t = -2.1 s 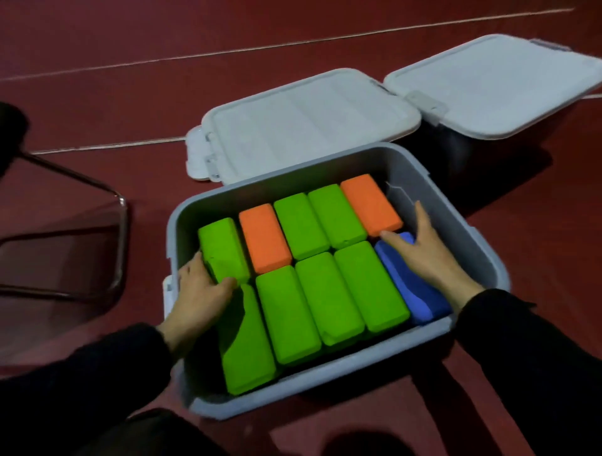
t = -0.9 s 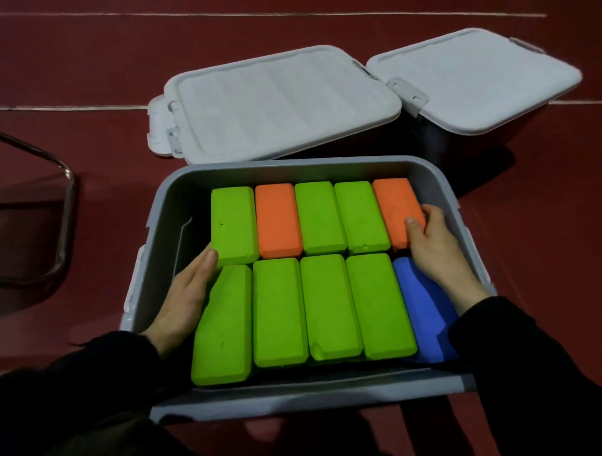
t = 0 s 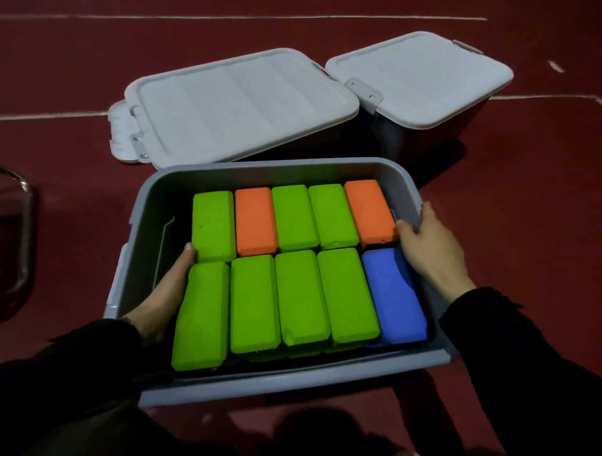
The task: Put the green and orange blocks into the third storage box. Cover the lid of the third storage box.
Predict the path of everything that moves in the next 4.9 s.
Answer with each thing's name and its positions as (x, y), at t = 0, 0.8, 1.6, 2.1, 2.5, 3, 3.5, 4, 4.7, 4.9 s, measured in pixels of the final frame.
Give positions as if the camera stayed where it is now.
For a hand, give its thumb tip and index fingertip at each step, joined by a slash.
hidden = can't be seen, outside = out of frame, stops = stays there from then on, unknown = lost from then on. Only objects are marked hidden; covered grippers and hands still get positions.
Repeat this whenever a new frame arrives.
left hand: (199, 243)/(222, 264) (241, 241)/(233, 216) (249, 241)/(208, 200) (223, 240)/(213, 238) (246, 244)/(219, 209) (250, 216)/(240, 195) (151, 139)/(154, 137) (125, 127)/(134, 131) outside (36, 21)/(34, 22)
right hand: (401, 223)/(423, 205) (321, 238)/(333, 219) (351, 223)/(364, 198) (360, 223)/(357, 217) (327, 231)/(335, 198) (305, 210)/(306, 190) (177, 153)/(176, 138) (172, 119)/(176, 122) outside outside

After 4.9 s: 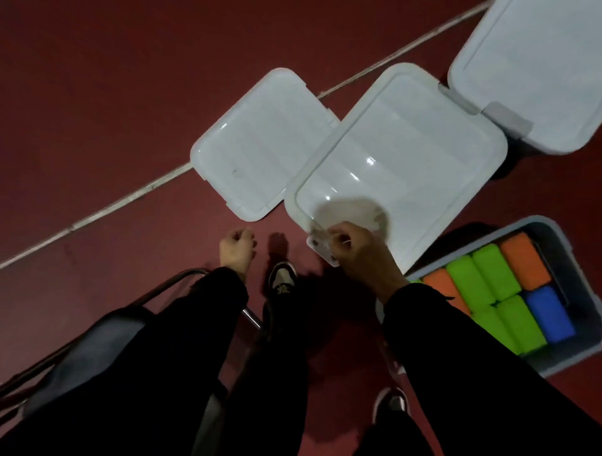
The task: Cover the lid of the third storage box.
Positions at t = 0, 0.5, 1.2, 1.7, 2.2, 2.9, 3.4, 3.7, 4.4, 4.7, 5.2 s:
white plastic box lid: (262, 143) (269, 141) (230, 95) (384, 249) (454, 428) (473, 350) (476, 332) (476, 335) (482, 362) (484, 357) (474, 370)
gray plastic storage box: (499, 296) (499, 296) (499, 296) (499, 296) (499, 296) (499, 296) (499, 296) (451, 316) (457, 344) (459, 340) (449, 353)
left hand: (253, 232)/(256, 236) (257, 205)/(249, 210) (198, 168)/(201, 166) (209, 231)/(232, 221) (340, 346)/(399, 372) (398, 308)/(399, 309) (398, 292)/(408, 275) (411, 292)/(408, 289) (420, 337)/(408, 322) (438, 328)/(420, 315) (426, 403)/(423, 396)
right hand: (333, 240)/(326, 236) (296, 195)/(292, 189) (300, 226)/(299, 217) (471, 387)/(426, 310) outside (487, 403)/(497, 396) (472, 384)/(491, 375) (471, 398)/(495, 400) (474, 419)/outside (469, 417)/outside (513, 439)/(526, 450)

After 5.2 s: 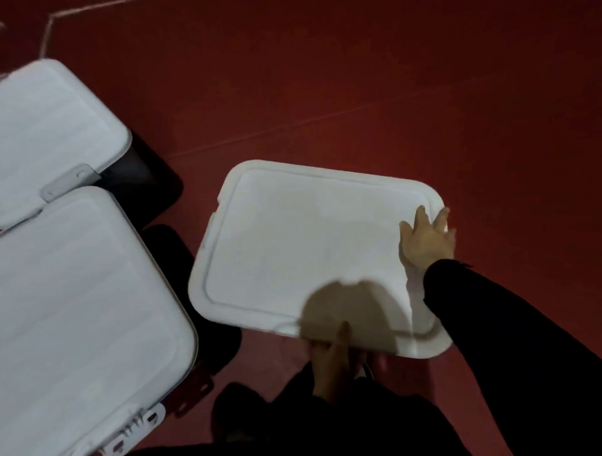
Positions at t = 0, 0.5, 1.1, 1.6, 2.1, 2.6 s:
white plastic box lid: (320, 256) (321, 258) (320, 255) (326, 256) (324, 256) (327, 270)
gray plastic storage box: (320, 271) (316, 270) (317, 270) (326, 270) (323, 271) (325, 294)
left hand: (351, 327)/(350, 324) (229, 268)/(212, 261) (222, 262)/(214, 261) (216, 259)/(208, 250) (219, 280)/(210, 256) (244, 295)/(250, 297)
right hand: (404, 226)/(420, 214) (410, 280)/(431, 262) (411, 278)/(440, 283) (437, 272)/(445, 277) (439, 288)/(446, 286) (384, 298)/(380, 307)

